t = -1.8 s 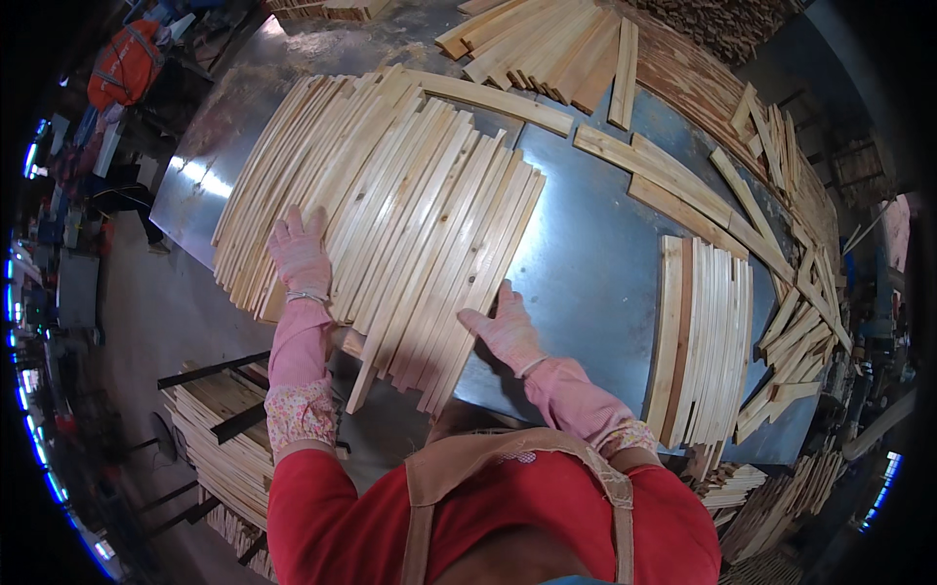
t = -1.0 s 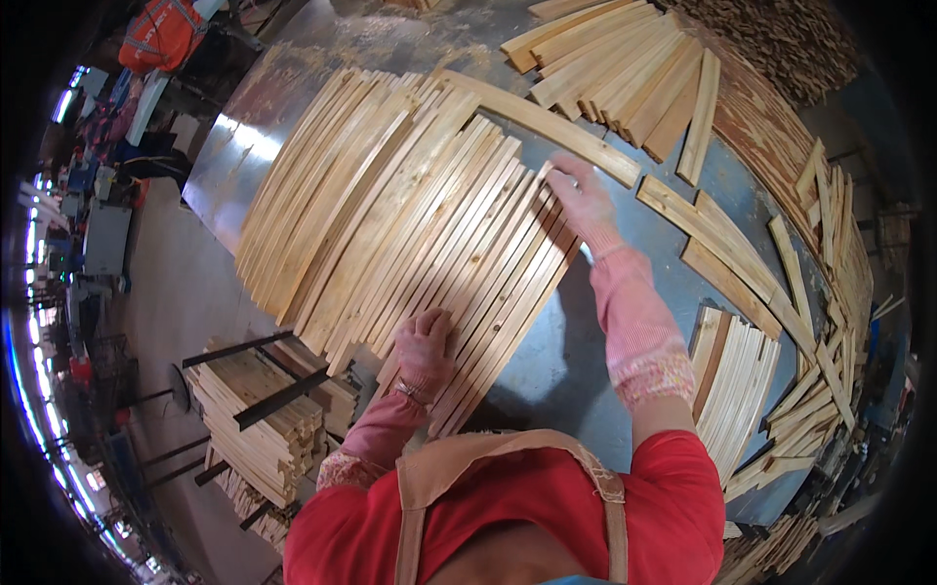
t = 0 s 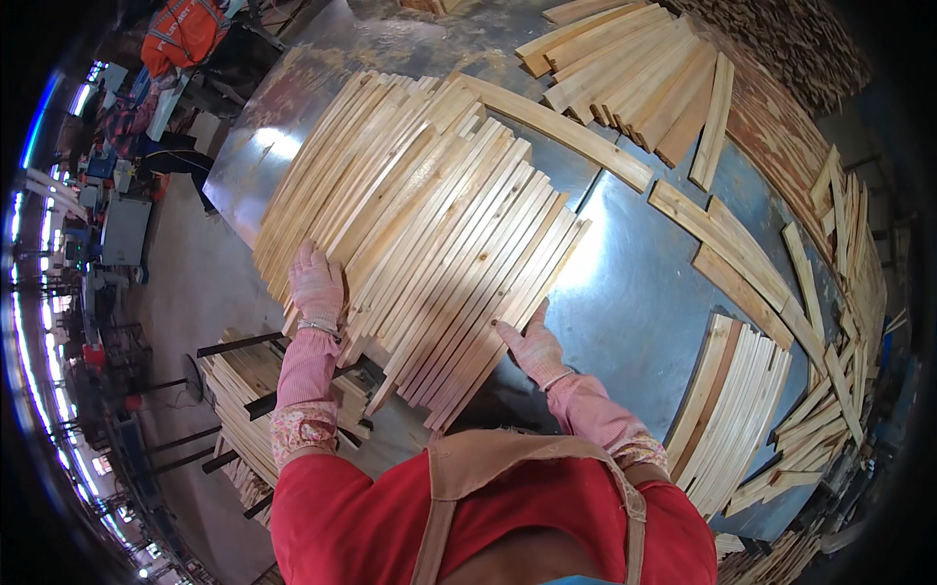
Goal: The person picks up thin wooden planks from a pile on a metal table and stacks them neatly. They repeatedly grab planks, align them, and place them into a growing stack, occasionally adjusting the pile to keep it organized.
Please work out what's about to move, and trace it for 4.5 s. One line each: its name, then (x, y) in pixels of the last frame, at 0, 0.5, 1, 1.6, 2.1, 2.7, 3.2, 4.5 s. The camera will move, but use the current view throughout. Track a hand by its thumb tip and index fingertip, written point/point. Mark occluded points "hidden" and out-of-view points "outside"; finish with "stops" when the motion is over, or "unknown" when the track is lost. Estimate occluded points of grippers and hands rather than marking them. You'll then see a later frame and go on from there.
long pale wooden plank: (562, 129) (562, 129) (562, 129) (562, 129) (562, 129) (580, 151) (618, 293) (524, 347)
bundle of thin wooden planks: (731, 414) (731, 414) (731, 414) (731, 414) (731, 414) (731, 414) (731, 414) (692, 430)
left hand: (339, 265)/(327, 256) (369, 284)/(347, 253) (337, 270)/(327, 239) (465, 348)/(460, 318) (361, 281)/(348, 253) (566, 267)/(564, 231) (547, 358)/(543, 326) (648, 443)/(646, 413)
right hand: (498, 326)/(552, 301) (502, 328)/(553, 300) (520, 314)/(555, 290) (552, 199)/(559, 181) (555, 272)/(573, 252) (618, 214)/(607, 214) (664, 399)/(674, 389) (713, 448)/(717, 439)

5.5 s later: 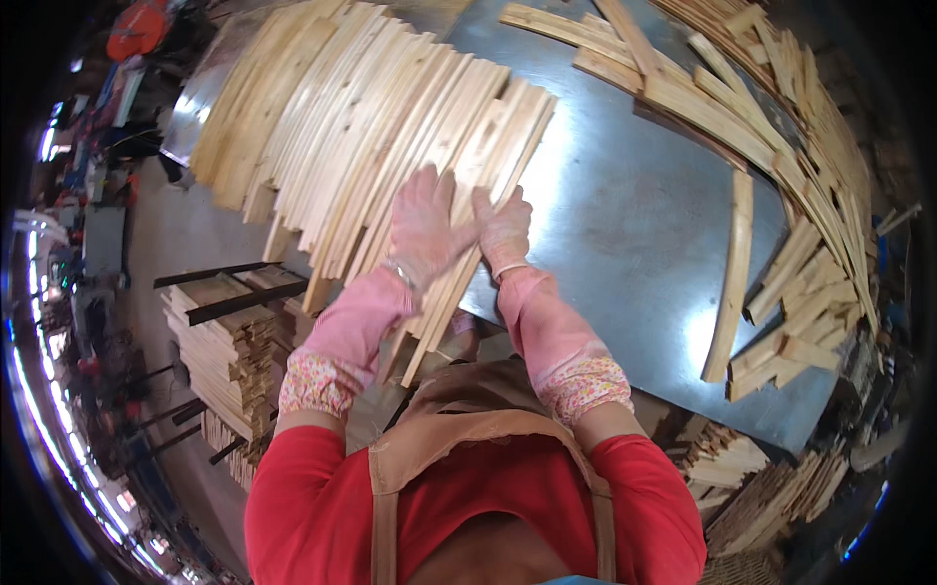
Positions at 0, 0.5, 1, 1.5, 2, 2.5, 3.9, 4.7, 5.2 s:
narrow pale wooden plank: (733, 275) (713, 261) (487, 240) (495, 236) stops
thin wooden strip: hidden hidden hidden (453, 194) (366, 130) hidden hidden hidden hidden
flat knotty wooden plank: hidden hidden hidden hidden hidden hidden (594, 51) (603, 152) (580, 133)
wide pale wooden plank: hidden hidden hidden hidden hidden hidden (726, 137) (609, 144) (583, 124)
yellowish wooden plank: hidden hidden hidden hidden hidden hidden (743, 111) (765, 70) outside
flat light wooden plank: outside outside outside outside outside outside outside outside (642, 1)
left hand: (470, 224)/(434, 175) (480, 263)/(452, 213) (435, 259)/(412, 225) (438, 252)/(421, 225) (379, 136)/(360, 104) (254, 162)/(243, 161) (522, 74)/(513, 64) (586, 193)/(586, 192) (570, 183)/(579, 205)
right hand: (476, 191)/(508, 190) (695, 260)/(718, 249) (516, 180)/(540, 158) (490, 75)/(499, 66) (397, 133)/(395, 108) (473, 232)/(507, 187) (707, 179)/(701, 169) (755, 162)/(779, 157) (666, 57)/(681, 44)

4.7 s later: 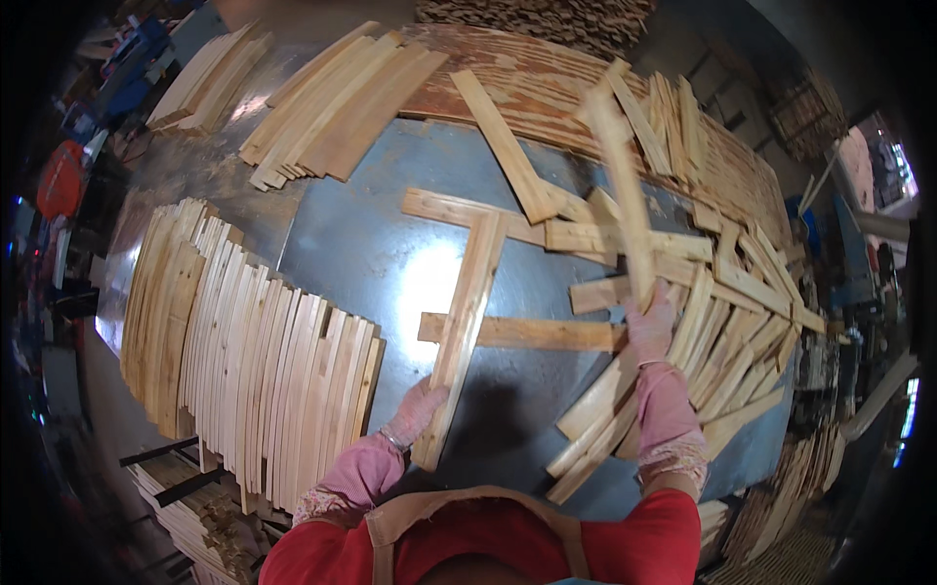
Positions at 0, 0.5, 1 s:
flat knotty wooden plank: (460, 339) (433, 328) (430, 338)
wide pale wooden plank: (464, 329) (435, 316) (431, 328)
yellowish wooden plank: (627, 193) (555, 90) (555, 90)
flat light wooden plank: (501, 143) (486, 131) (481, 218)
left hand: (445, 390)/(451, 381) (424, 391)/(443, 398) (422, 391)/(428, 386)
right hand: (631, 290)/(660, 270) (520, 201)/(538, 175) (511, 287)/(506, 269)

